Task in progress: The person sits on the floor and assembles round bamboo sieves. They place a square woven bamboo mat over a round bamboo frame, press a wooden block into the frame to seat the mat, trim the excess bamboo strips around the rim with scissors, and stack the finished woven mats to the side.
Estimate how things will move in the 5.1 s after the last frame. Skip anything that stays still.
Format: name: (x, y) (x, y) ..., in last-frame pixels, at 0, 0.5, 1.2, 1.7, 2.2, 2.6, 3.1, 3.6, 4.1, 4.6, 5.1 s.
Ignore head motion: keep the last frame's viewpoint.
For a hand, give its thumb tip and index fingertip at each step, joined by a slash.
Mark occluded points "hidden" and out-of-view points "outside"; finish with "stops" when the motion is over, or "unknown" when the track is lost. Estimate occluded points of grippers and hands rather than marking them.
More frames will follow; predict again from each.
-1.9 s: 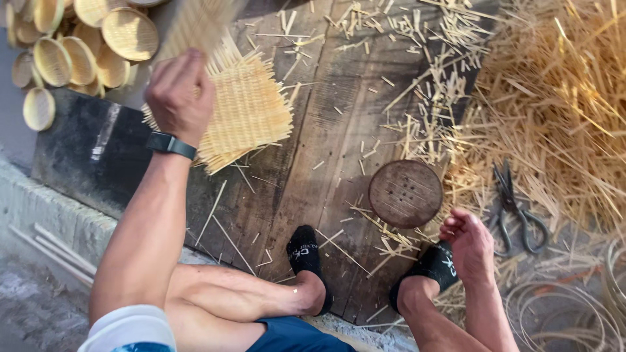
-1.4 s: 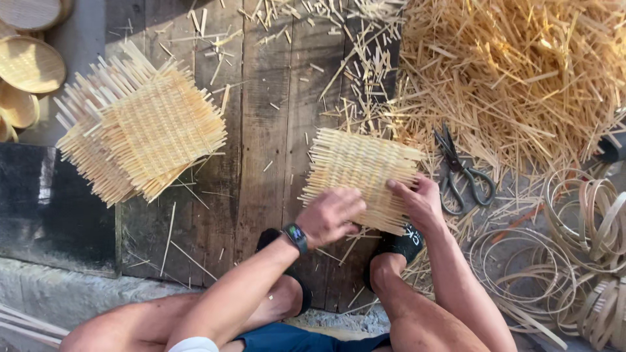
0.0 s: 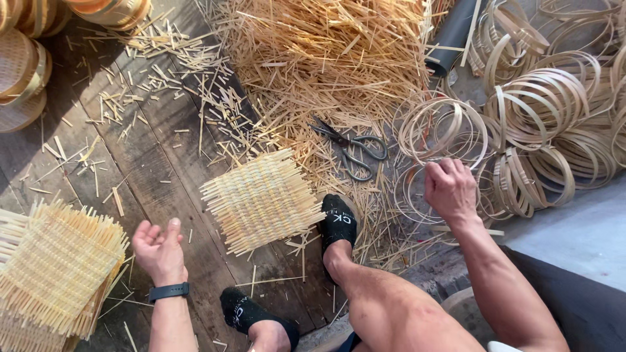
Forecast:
square woven bamboo mat: (262, 200) (262, 200) (262, 200) (262, 200) (262, 200) (262, 200) (262, 200) (262, 200) (262, 200) (263, 171) (247, 160)
round bamboo hoop: (445, 134) (290, 261) (202, 320) (171, 295) (181, 260) (230, 209) (243, 210) (232, 211) (231, 207) (217, 179) (200, 147)
left hand: (176, 220)/(147, 220) (215, 227)/(237, 210) (109, 285)/(143, 300) (70, 269)/(90, 295) (104, 254)/(139, 259) (197, 220)/(192, 214) (211, 221)/(204, 217) (199, 221)/(192, 218) (196, 216)/(189, 214) (198, 151)/(202, 148) (186, 118)/(192, 117)
right hand: (429, 171)/(430, 170) (320, 338)/(302, 312) (176, 242)/(181, 249) (187, 216)/(209, 245) (212, 224)/(213, 217) (255, 188)/(255, 174) (267, 190)/(270, 181) (256, 190)/(261, 180) (257, 188)/(262, 176) (217, 225)/(194, 184) (182, 123)/(174, 107)

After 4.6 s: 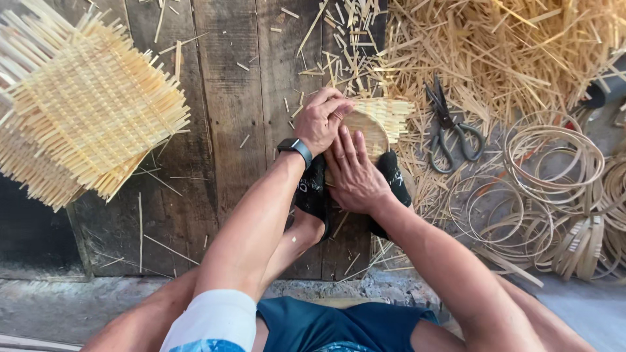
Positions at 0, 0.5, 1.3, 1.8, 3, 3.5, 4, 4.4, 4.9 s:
square woven bamboo mat: (358, 135) (347, 121) (357, 71) (329, 114) (333, 113) (333, 113) (331, 112) (333, 110) (342, 107)
round wooden block with square handle: hidden hidden (369, 85) (344, 107) (347, 96) (347, 97) (343, 98) (345, 96) (355, 94)
round bamboo hoop: (352, 146) (349, 105) (370, 78) (344, 107) (347, 97) (347, 97) (343, 98) (345, 95) (355, 94)
large dark metal scissors: (449, 125) (449, 125) (449, 125) (426, 95) (393, 140) (414, 120) (395, 125) (398, 130) (392, 129)
left hand: (348, 111)/(349, 107) (344, 63)/(346, 63) (358, 90)/(356, 74) (337, 127)/(322, 98) (359, 113)/(361, 74) (337, 118)/(363, 86) (336, 130)/(356, 107) (357, 120)/(346, 78) (383, 106)/(346, 80)
right hand: (330, 186)/(330, 141) (352, 77)/(353, 55) (491, 88)/(494, 84) (442, 116)/(462, 90) (392, 127)/(396, 136) (413, 117)/(415, 127) (394, 117)/(400, 124) (398, 130)/(415, 139) (411, 130)/(427, 123)

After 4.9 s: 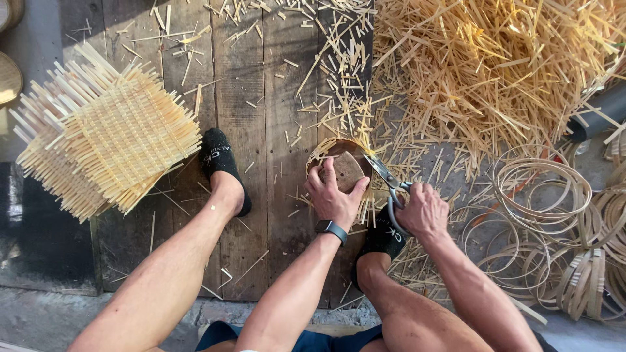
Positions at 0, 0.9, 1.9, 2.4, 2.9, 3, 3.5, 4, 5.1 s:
large dark metal scissors: (393, 186) (396, 172) (394, 171) (399, 167) (390, 172) (392, 171) (384, 169) (379, 167) (392, 166)
left hand: (366, 182)/(330, 158) (348, 198)/(332, 153) (348, 201)/(344, 154) (354, 204)/(337, 155) (347, 198)/(335, 155) (347, 194)/(334, 155) (330, 197)/(347, 164) (346, 192)/(325, 154) (344, 201)/(334, 156)
right hand: (399, 200)/(416, 193) (407, 176)/(417, 170) (405, 181)/(419, 168) (406, 179)/(423, 171) (402, 181)/(412, 173) (398, 181)/(415, 170) (394, 184)/(410, 167) (392, 179)/(407, 165) (402, 176)/(417, 167)

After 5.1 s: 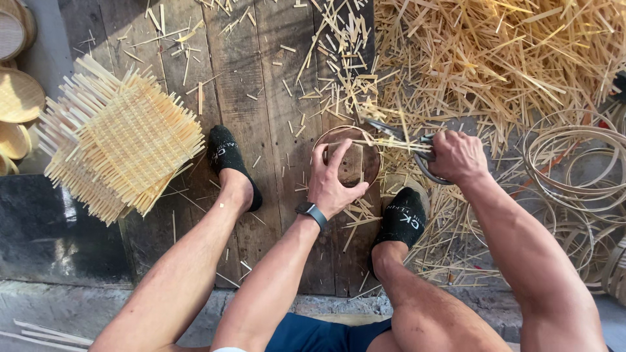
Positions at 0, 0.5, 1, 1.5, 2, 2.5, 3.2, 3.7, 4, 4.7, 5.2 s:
square woven bamboo mat: (347, 159) (347, 162) (347, 167) (349, 172) (360, 182) (358, 180) (357, 166) (337, 158) (368, 143) (350, 142) outside
round wooden block with square handle: (347, 160) (347, 162) (347, 168) (349, 174) (360, 186) (358, 182) (356, 166) (346, 160) (372, 158) (380, 163) (404, 162)
round bamboo hoop: (347, 159) (347, 162) (347, 167) (349, 172) (360, 182) (358, 180) (357, 166) (337, 158) (367, 141) (350, 142) outside
large dark metal scissors: (413, 145) (416, 141) (406, 150) (459, 132) (451, 140) stops
left hand: (361, 186)/(347, 139) (356, 185)/(349, 140) (339, 193)/(371, 158) (344, 149)/(330, 129) (357, 151)/(350, 147) (325, 168)/(318, 163) (344, 187)/(346, 183) (323, 161)/(322, 149) (356, 149)/(357, 134) (337, 119)/(337, 121) outside
right hand: (425, 155)/(443, 144) (428, 158)/(445, 148) (415, 165)/(436, 144) (445, 155)/(481, 147) (383, 169)/(388, 168) (385, 179)/(387, 176) (381, 179)/(377, 181) (461, 129)/(465, 119) (368, 164)/(387, 142) (405, 165)/(393, 157) (428, 167)/(412, 160)

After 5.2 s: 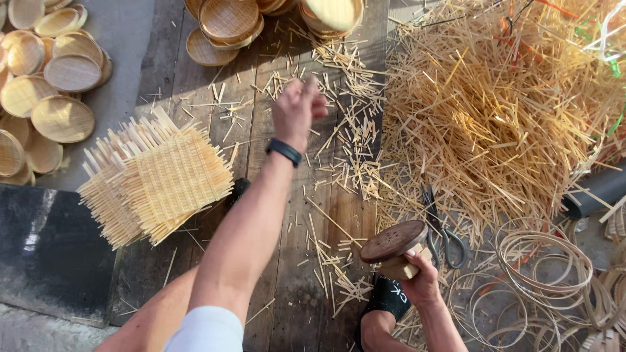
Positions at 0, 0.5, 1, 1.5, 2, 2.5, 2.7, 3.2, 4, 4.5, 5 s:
square woven bamboo mat: (179, 178) (179, 178) (181, 169) (183, 173) (312, 191) (338, 230) (337, 231) (331, 238) (333, 252) stops
round wooden block with square handle: (394, 244) (354, 234) (335, 226) (335, 226) (335, 226) hidden hidden hidden hidden hidden hidden
round bamboo hoop: hidden hidden hidden hidden hidden hidden hidden hidden (540, 310) (579, 348) outside
left hand: (309, 84)/(313, 94) (340, 219)/(332, 212) (202, 202)/(181, 166) (188, 172)/(192, 165) (304, 223)/(304, 221) (311, 226)/(306, 220) (305, 230)/(301, 224) (291, 236)/(286, 227) (247, 215)/(232, 198) (257, 201)/(241, 185) (300, 221)/(298, 210)
right hand: (413, 254)/(398, 245) (389, 227)/(372, 222) (383, 235)/(376, 239) (387, 234)/(379, 233) (409, 221)/(383, 222) (370, 236)/(372, 228) (366, 237)/(369, 229) (354, 244)/(357, 235) (500, 329)/(505, 331) (607, 341)/(595, 342) outside

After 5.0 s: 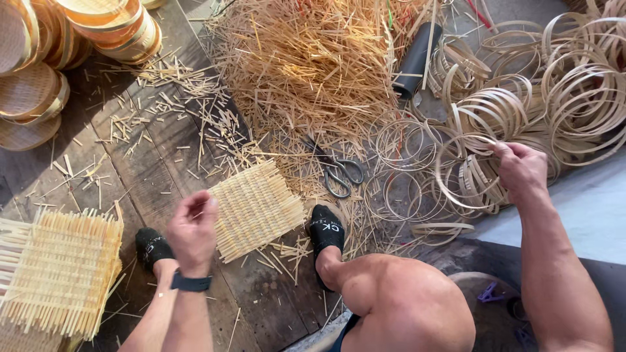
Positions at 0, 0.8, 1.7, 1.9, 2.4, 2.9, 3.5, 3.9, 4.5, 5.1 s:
round bamboo hoop: (471, 172) (313, 190) (303, 186) (255, 152) (266, 191) (235, 173) (260, 185) (268, 197) (266, 195) (271, 194)
left hand: (212, 198)/(206, 191) (272, 172)/(285, 166) (240, 157)/(271, 169) (187, 164)/(209, 156) (218, 157)/(211, 180) (175, 173)/(192, 188) (223, 191)/(221, 190) (240, 207)/(236, 208) (237, 208)/(232, 208) (243, 210)/(239, 211)
right hand: (496, 142)/(487, 148) (315, 162)/(313, 122) (273, 163)/(269, 145) (297, 106)/(292, 131) (262, 140)/(288, 163) (280, 138)/(272, 158) (285, 164)/(287, 159) (289, 176)/(291, 170) stops

